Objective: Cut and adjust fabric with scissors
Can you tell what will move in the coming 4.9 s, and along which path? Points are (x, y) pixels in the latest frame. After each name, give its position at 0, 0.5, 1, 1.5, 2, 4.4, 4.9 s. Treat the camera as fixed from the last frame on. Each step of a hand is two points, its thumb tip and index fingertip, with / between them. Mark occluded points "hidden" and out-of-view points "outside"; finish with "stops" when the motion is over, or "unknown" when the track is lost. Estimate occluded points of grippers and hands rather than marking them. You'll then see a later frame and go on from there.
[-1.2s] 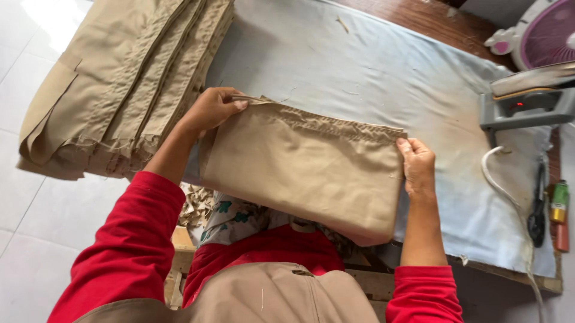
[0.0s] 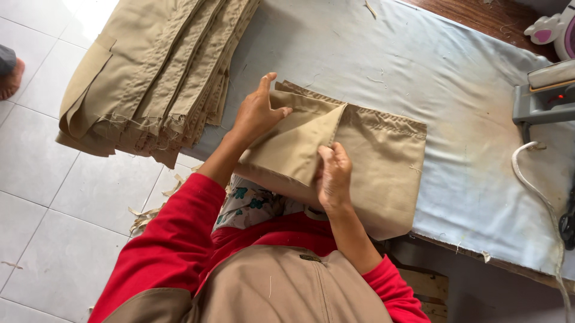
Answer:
khaki fabric trouser piece: (332, 161) (323, 155) (318, 165) (320, 166) (315, 166) (304, 162) (311, 159)
left hand: (288, 115)/(275, 76) (319, 134)/(328, 116) (298, 144)/(305, 133) (280, 124)/(286, 141) (279, 121)/(283, 145) unknown
right hand: (321, 146)/(321, 146) (366, 167)/(367, 162) (330, 133)/(325, 119) (315, 142)/(314, 138) (301, 148)/(302, 145) (510, 206)/(518, 200) (551, 199)/(542, 200)

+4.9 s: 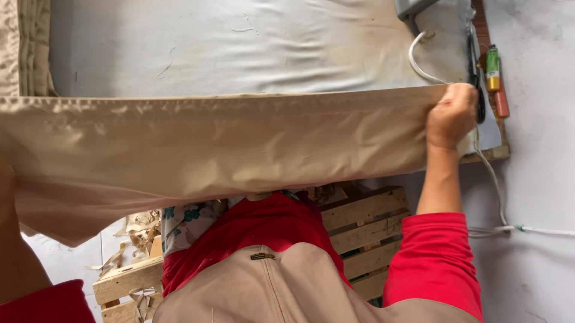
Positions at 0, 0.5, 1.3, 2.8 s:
khaki fabric trouser piece: (220, 148) (252, 148) (274, 143) (274, 143)
left hand: (0, 134)/outside (132, 129)/(138, 105) (258, 137)/(245, 100) (259, 136)/(247, 101)
right hand: (456, 90)/(449, 94) (448, 84)/(459, 93) (470, 136)/(471, 120) (445, 88)/(452, 88)

